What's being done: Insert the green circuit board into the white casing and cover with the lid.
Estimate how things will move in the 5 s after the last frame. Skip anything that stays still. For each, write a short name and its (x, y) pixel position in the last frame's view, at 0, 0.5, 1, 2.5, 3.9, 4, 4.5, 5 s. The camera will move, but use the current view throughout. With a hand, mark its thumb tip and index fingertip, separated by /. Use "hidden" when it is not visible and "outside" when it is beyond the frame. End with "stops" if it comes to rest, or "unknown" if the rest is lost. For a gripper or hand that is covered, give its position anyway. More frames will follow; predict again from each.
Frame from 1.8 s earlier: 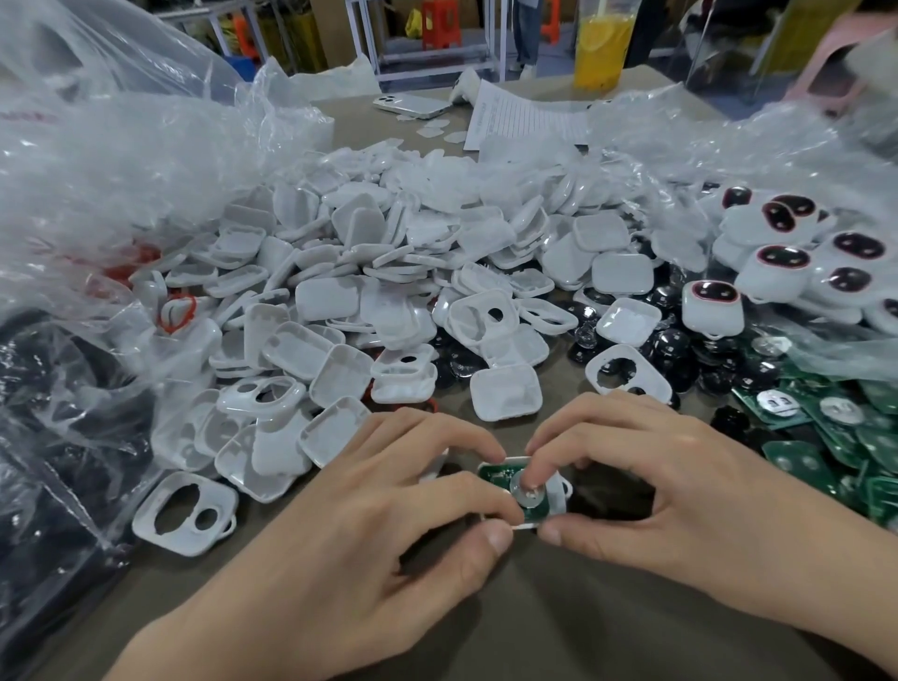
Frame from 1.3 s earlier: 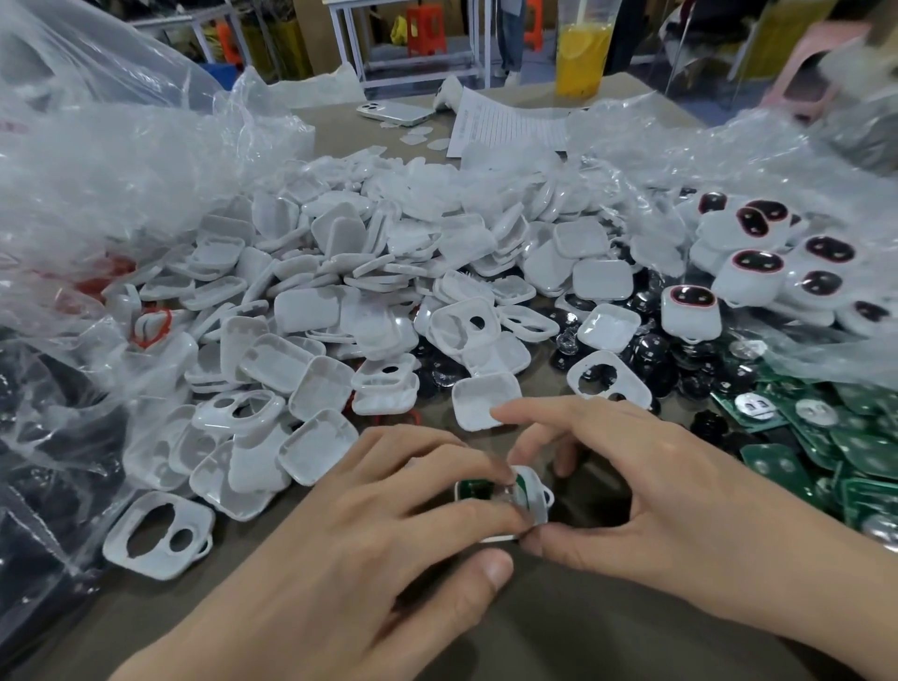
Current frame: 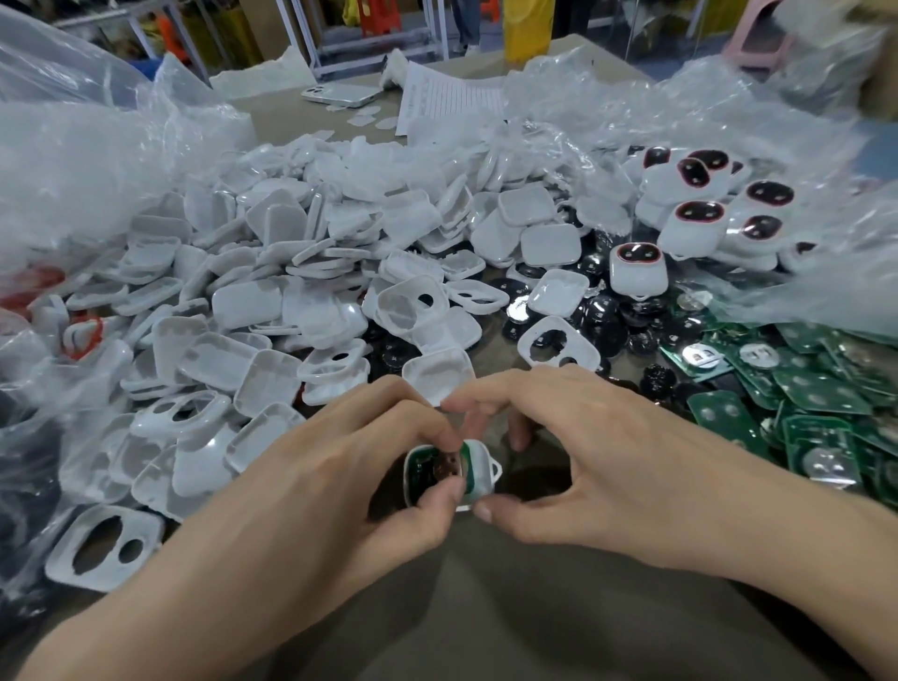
green circuit board: (439, 473) (438, 476) (438, 482) (450, 482) (443, 477) (447, 482) (435, 491) (435, 491)
white casing with red-rimmed black button: (452, 475) (446, 480) (443, 483) (456, 481) (450, 478) (453, 483) (444, 492) (441, 492)
left hand: (458, 496)/(457, 469) (458, 497)/(457, 473) (460, 500)/(456, 482) (457, 508)/(437, 498) (455, 504)/(434, 486) (457, 514)/(438, 496) (369, 516)/(394, 471) (309, 515)/(325, 475)
right hand: (480, 521)/(438, 426) (476, 510)/(476, 499) (477, 514)/(487, 497) (481, 519)/(455, 438) (468, 533)/(445, 446) (463, 535)/(437, 444) (469, 543)/(439, 446) (467, 546)/(418, 451)

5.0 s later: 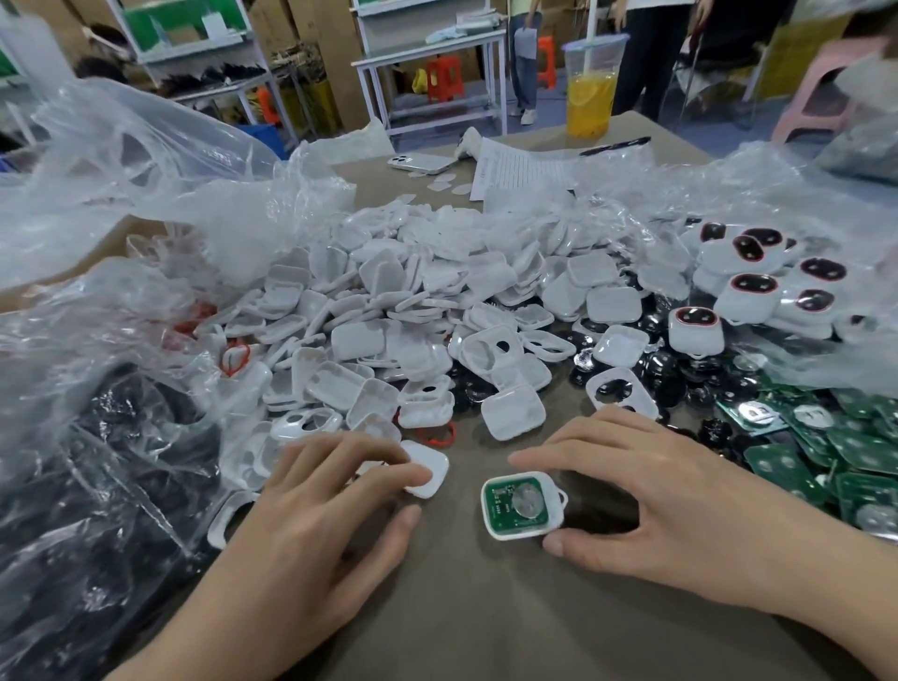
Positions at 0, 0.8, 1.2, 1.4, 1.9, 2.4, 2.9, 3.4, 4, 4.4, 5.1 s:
white plastic lid: (421, 468) (430, 473) (430, 473) (430, 473) (430, 473) (430, 473) (430, 473) (430, 473) (423, 473) (418, 472) (463, 427)
left hand: (413, 513)/(421, 485) (477, 520)/(495, 490) (507, 531)/(525, 511) (509, 535)/(529, 507) (504, 537)/(527, 497) (511, 543)/(531, 511) (492, 526)/(512, 509) (467, 483)/(495, 494) (451, 468)/(480, 474) (402, 492)/(432, 471) (462, 458)/(457, 422)
right hand: (544, 552)/(503, 470) (546, 547)/(512, 483) (548, 544)/(504, 441) (545, 544)/(506, 444) (544, 541)/(505, 439) (543, 538)/(504, 444) (546, 545)/(514, 466) (545, 546)/(526, 489) (544, 537)/(527, 515) (543, 538)/(527, 483) (510, 460)/(488, 388)

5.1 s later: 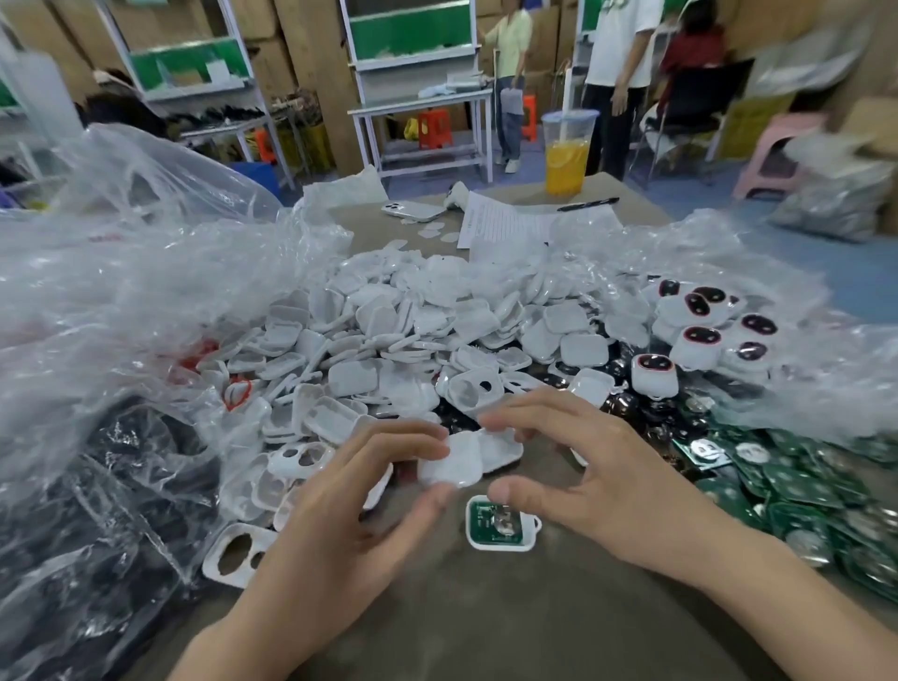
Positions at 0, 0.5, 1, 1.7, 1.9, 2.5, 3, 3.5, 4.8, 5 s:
white plastic lid: (450, 459) (496, 447) (490, 487) (500, 512) (500, 512) (457, 455) (501, 511) (499, 512) (444, 444) (451, 450)
left hand: (449, 488)/(445, 455) (495, 480)/(486, 442) (493, 522)/(496, 466) (507, 546)/(512, 496) (509, 545)/(513, 491) (454, 490)/(451, 437) (507, 543)/(512, 488) (502, 539)/(510, 491) (445, 472)/(441, 424) (451, 474)/(448, 429)
right hand: (491, 490)/(472, 425) (509, 475)/(497, 412) (514, 573)/(506, 402) (510, 557)/(502, 402) (512, 561)/(501, 405) (504, 557)/(489, 454) (508, 559)/(489, 416) (511, 558)/(490, 419) (512, 559)/(489, 526) (512, 557)/(489, 530)

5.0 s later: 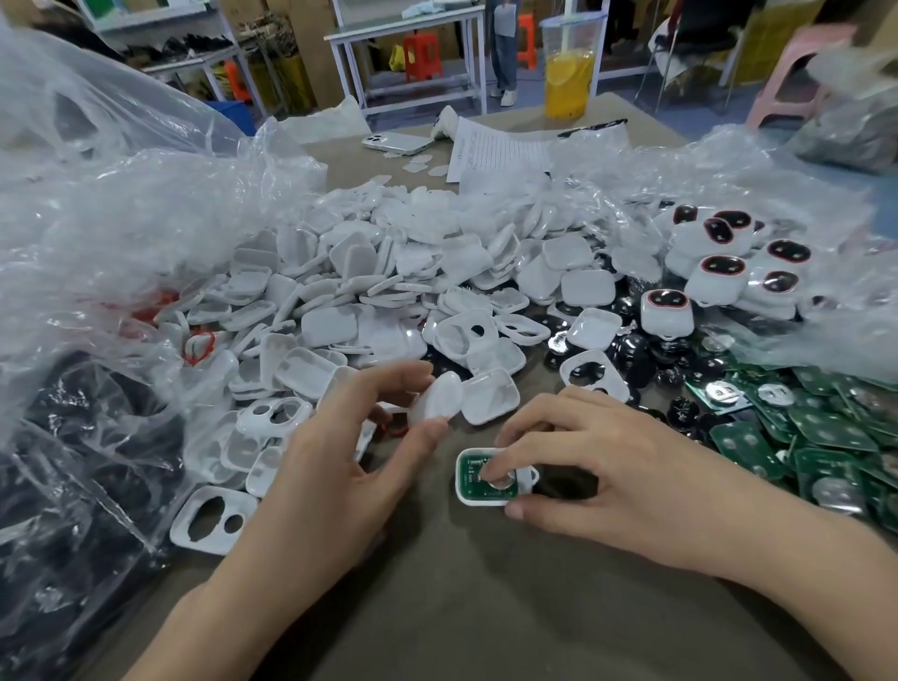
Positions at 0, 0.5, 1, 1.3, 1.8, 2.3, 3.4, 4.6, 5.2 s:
white casing with red-rimmed black button: (494, 477) (495, 477) (502, 479) (497, 479) (496, 479) (497, 481) (510, 450) (515, 423) (515, 423)
white plastic lid: (436, 402) (449, 409) (482, 448) (498, 466) (492, 470) (493, 474) (506, 442) (513, 415) (513, 415)
left hand: (437, 428)/(432, 378) (449, 442)/(443, 386) (477, 480)/(476, 416) (501, 497)/(505, 431) (496, 500)/(504, 439) (498, 505)/(503, 448) (491, 421)/(512, 428) (493, 386)/(533, 405) (501, 400)/(534, 406)
right hand: (507, 515)/(482, 486) (506, 515)/(477, 483) (510, 524)/(486, 396) (506, 521)/(477, 375) (506, 521)/(471, 383) (510, 520)/(478, 423) (524, 482)/(531, 462) (525, 457)/(522, 430) (520, 448)/(517, 419)

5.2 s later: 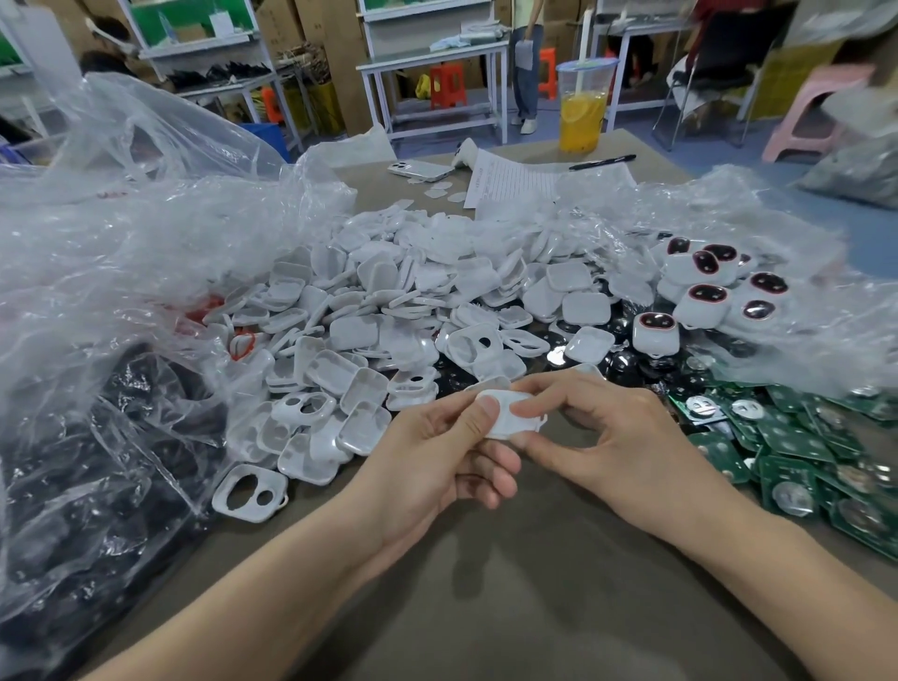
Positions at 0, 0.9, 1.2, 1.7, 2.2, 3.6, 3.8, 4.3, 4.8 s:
white casing with red-rimmed black button: (511, 420) (519, 411) (525, 406) (501, 389) (510, 395) (500, 383) stops
white plastic lid: (509, 413) (516, 403) (523, 400) (498, 389) hidden hidden hidden hidden hidden
left hand: (500, 399)/(529, 407) (498, 396)/(540, 376) (507, 391)/(538, 361) (501, 397)/(500, 375) (496, 384)/(517, 384) (502, 385)/(520, 376) (497, 377)/(516, 394) (499, 384)/(520, 394) (499, 377)/(523, 388)
right hand: (514, 441)/(513, 416) (513, 405)/(512, 382) (538, 371)/(516, 375) (533, 373)/(509, 368) (530, 362)/(516, 384) (513, 400)/(500, 386) (503, 409)/(502, 403) (499, 415)/(513, 416) (502, 404)/(508, 400)

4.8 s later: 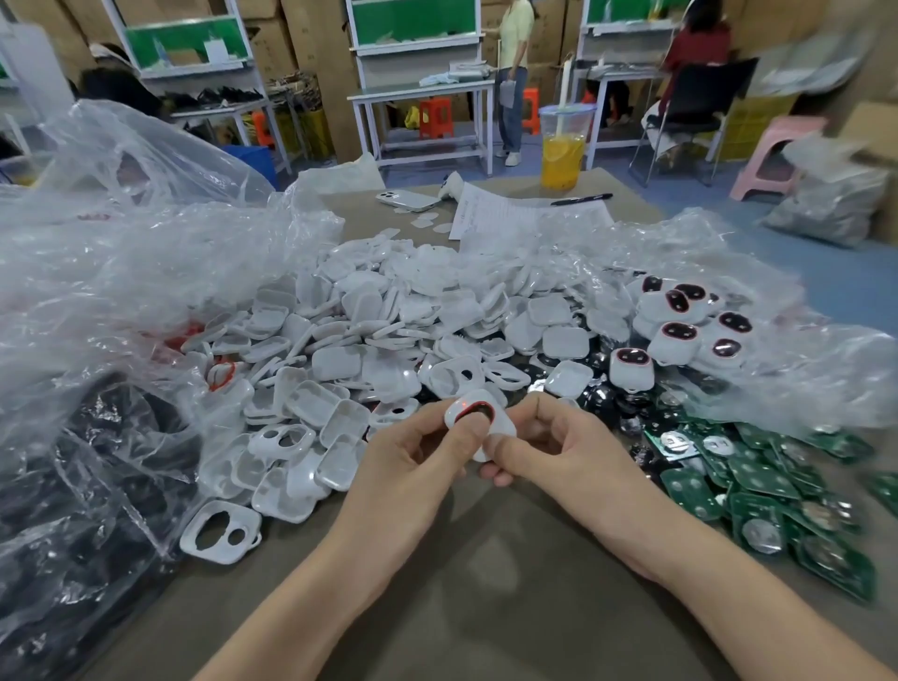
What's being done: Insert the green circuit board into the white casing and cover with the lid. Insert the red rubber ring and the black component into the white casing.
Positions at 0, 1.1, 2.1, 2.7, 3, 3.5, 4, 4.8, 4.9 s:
white casing with red-rimmed black button: (478, 420) (727, 336) stops
empty white casing with holes: (455, 378) (455, 378) (519, 331) (520, 344) (519, 341) (514, 356) (516, 360) (524, 352) (527, 349)
left hand: (480, 414)/(503, 425) (438, 376)/(433, 340) (435, 405)/(426, 390) (391, 380)/(391, 398) (395, 364)/(398, 359) (460, 363)/(477, 329) (449, 356)/(456, 343) (454, 359)/(458, 343) (449, 352)/(466, 353)
right hand: (483, 440)/(488, 436) (542, 399)/(515, 393) (510, 329)/(524, 326) (510, 366)/(491, 312) (501, 359)/(490, 312) (467, 339)/(450, 345) (456, 357)/(453, 352) (470, 338)/(457, 351) (474, 327)/(453, 338)

